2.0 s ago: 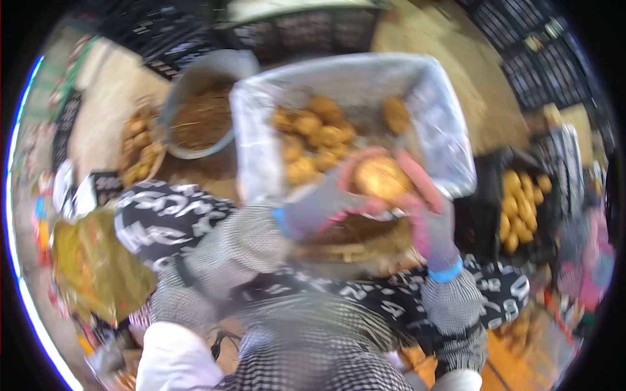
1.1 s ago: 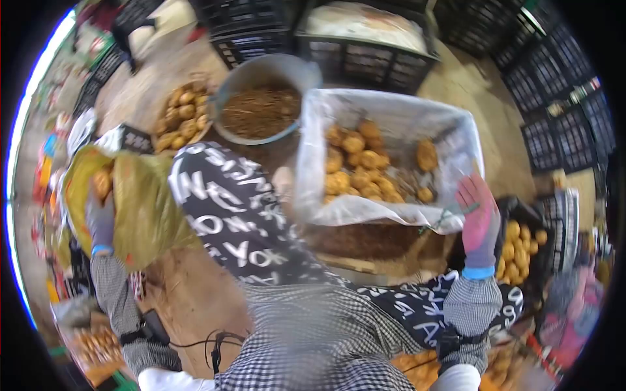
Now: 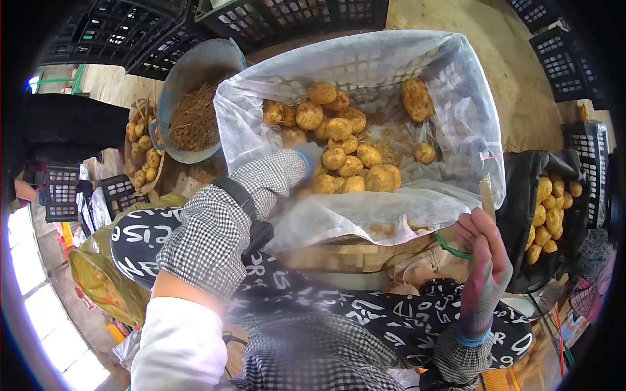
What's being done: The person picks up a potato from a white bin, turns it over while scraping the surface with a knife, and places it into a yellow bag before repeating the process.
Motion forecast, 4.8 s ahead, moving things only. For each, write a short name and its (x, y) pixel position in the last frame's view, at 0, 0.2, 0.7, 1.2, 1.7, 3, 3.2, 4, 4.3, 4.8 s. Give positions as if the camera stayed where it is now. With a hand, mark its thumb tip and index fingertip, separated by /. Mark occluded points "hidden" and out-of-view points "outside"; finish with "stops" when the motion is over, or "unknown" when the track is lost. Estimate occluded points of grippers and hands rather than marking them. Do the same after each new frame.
small knife with green cord: (487, 197) (481, 201) (415, 200) (391, 186) hidden (103, 298) (101, 314) (65, 280) (58, 294) hidden
yellow woven bag: (103, 274) (103, 274) (103, 274) (103, 274) (103, 274) (108, 288) (109, 300) (102, 288) (100, 286) (104, 283)
large lumpy potato: (309, 168) (311, 166) (354, 247) (340, 256) (190, 192) (103, 296) (103, 296) (103, 296) (103, 296) hidden
yellow potato: hidden hidden hidden hidden (145, 358) (162, 320) (98, 348) hidden hidden hidden
left hand: (307, 182)/(318, 153) (307, 180)/(306, 145) (349, 281)/(357, 184) (337, 288)/(344, 201) (136, 359)/(130, 352) (163, 324)/(149, 322) (102, 343)/(93, 344) (110, 329)/(102, 327) (105, 331)/(99, 328) (79, 330)/(56, 323)
right hand: (483, 238)/(477, 213) (474, 243)/(469, 216) (398, 275)/(395, 192) (359, 283)/(393, 204) (224, 206)/(222, 146) (113, 298)/(109, 305) (109, 314)/(106, 319) (73, 281)/(71, 282) (64, 292)/(65, 296) unknown

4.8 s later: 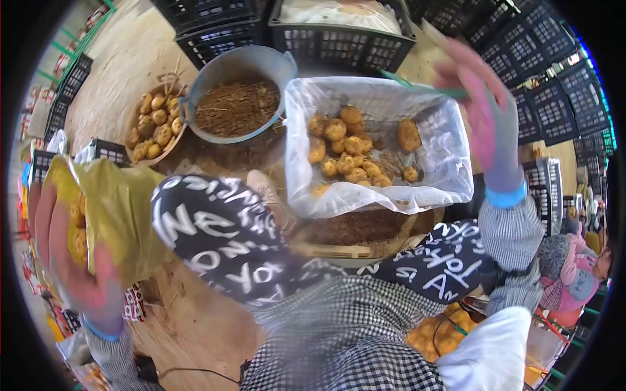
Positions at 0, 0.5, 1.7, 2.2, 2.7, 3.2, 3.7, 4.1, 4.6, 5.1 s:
small knife with green cord: (437, 39) (506, 176) (490, 180) (482, 169) (493, 171) (484, 170) (480, 170) hidden hidden hidden
large oblong potato: (409, 135) (409, 135) (454, 160) (462, 188) (468, 197) (465, 199) (465, 199) (204, 145) (73, 225) hidden
left hand: (89, 233)/(57, 191) (331, 160)/(328, 155) (442, 139)/(452, 150) (447, 211)/(457, 160) (453, 225)/(447, 160) (445, 227)/(444, 165) (454, 223)/(444, 171) (251, 217)/(196, 98) (75, 235)/(62, 216) (259, 71)/(276, 21)
right hand: (469, 72)/(449, 49) (510, 194)/(505, 184) (479, 199)/(483, 185) (484, 195)/(471, 172) (462, 221)/(478, 176) (470, 217)/(475, 175) (482, 212)/(475, 178) (478, 180)/(466, 166) (470, 177)/(460, 163) (503, 178)/(491, 163)

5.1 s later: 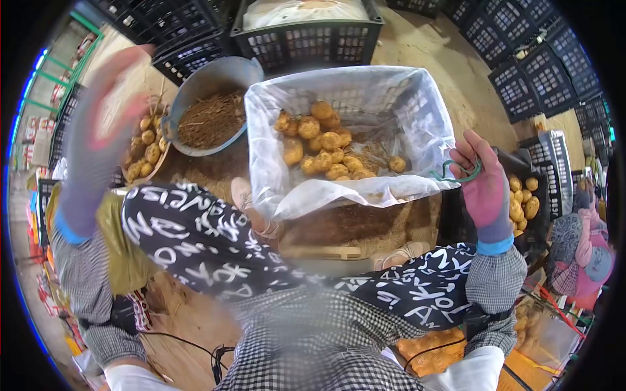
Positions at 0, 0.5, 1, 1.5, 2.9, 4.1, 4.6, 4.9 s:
small knife with green cord: hidden (475, 173) (487, 164) hidden (414, 143) hidden (407, 149) hidden
muddy oval potato: hidden (376, 159) (374, 172) (425, 169) (394, 167) (394, 188) (393, 169) (396, 169)
left hand: (138, 96)/(142, 53) (395, 212)/(397, 182) (365, 185)/(377, 170) (422, 165)/(424, 155) (388, 149)/(391, 146) (402, 164)/(403, 166) (404, 164)/(390, 140) (393, 138)/(391, 141)
right hand: (482, 148)/(466, 133) (477, 191)/(467, 184) (481, 183)/(473, 176) (424, 193)/(437, 160) (402, 169)/(403, 152) (403, 173)/(397, 171) (411, 172)/(394, 159) (422, 171)/(391, 159)

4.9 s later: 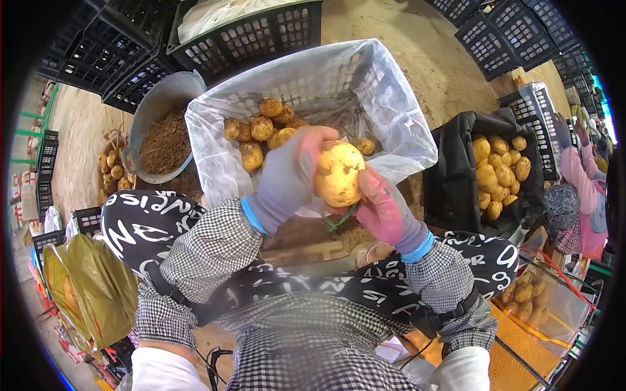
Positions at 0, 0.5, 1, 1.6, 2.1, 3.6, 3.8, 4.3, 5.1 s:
small knife with green cord: hidden hidden hidden hidden hidden (357, 209) (375, 136) stops
muddy oval potato: (338, 174) (342, 174) (341, 177) (356, 172) (594, 215) hidden hidden hidden hidden
round yellow potato: hidden hidden hidden hidden hidden (345, 174) (338, 152) (349, 183) (345, 172)
left hand: (322, 139)/(330, 137) (334, 158)/(331, 133) (326, 138)/(346, 142) (332, 142)/(335, 131) (329, 177)/(315, 169) (358, 195)/(349, 151) (351, 171)/(336, 127) (341, 168)/(360, 168) (359, 186)/(361, 149)
right hand: (371, 171)/(336, 158) (370, 180)/(339, 162) (371, 192)/(346, 155) (405, 167)/(347, 163) (602, 240)/(602, 207) (369, 166)/(352, 165) (352, 181)/(364, 141) (336, 193)/(350, 151) (343, 199)/(360, 147)

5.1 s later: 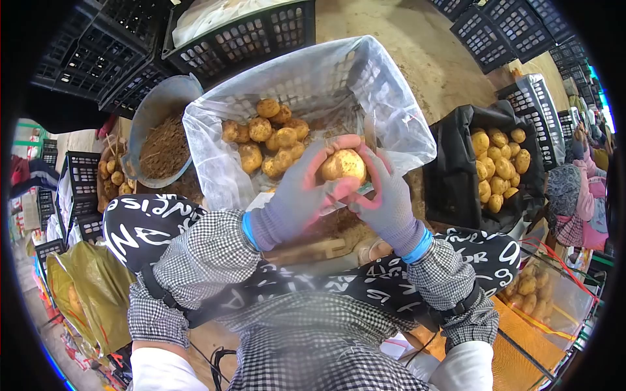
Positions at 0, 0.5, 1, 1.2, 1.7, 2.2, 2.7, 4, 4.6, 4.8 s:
small knife with green cord: (370, 135) (384, 129) hidden hidden hidden hidden hidden (377, 136) (363, 149) (389, 141)
round yellow potato: (343, 169) (349, 163) (410, 160) hidden hidden hidden hidden hidden hidden hidden
smooth oval potato: hidden hidden hidden hidden hidden (346, 174) (339, 166) (342, 172) (356, 195) (459, 154)
left hand: (357, 182)/(358, 146) (350, 176)/(348, 135) (322, 155)/(317, 157) (302, 192)/(291, 187) (314, 195)/(293, 186) (331, 160)/(343, 143) (341, 179)/(338, 138) (310, 145)/(353, 164) (339, 174)/(360, 195) (292, 126)/(296, 125)
right hand: (342, 196)/(358, 144) (351, 193)/(366, 134) (404, 172)/(412, 149) (505, 171)/(495, 158) (459, 146)/(447, 128) (341, 208)/(361, 147) (338, 199)/(363, 135) (381, 176)/(368, 145) (369, 189)/(359, 164) (483, 157)/(465, 143)

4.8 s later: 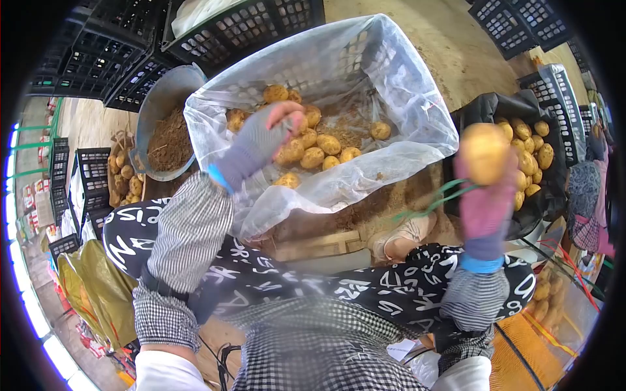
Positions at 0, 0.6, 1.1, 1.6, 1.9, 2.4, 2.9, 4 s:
small knife with green cord: (405, 139) (479, 119) (371, 138) (366, 143) (369, 142) (372, 139) (369, 140) hidden
small speckled potato: hidden (347, 133) (358, 188) (343, 189) (343, 196) (349, 180) (348, 182) (435, 148)
left hand: (295, 118)/(302, 115) (353, 137)/(352, 126) (341, 176)/(367, 166) (325, 170)/(348, 176) (328, 176)/(352, 189) (338, 181)/(344, 151) (349, 189)/(352, 157) (288, 122)/(311, 111)
right hand: (513, 160)/(492, 140) (478, 151)/(468, 126) (347, 218)/(368, 148) (351, 199)/(363, 156) (347, 205)/(352, 171) (356, 204)/(362, 161) (371, 196)/(368, 162) (437, 160)/(440, 142)

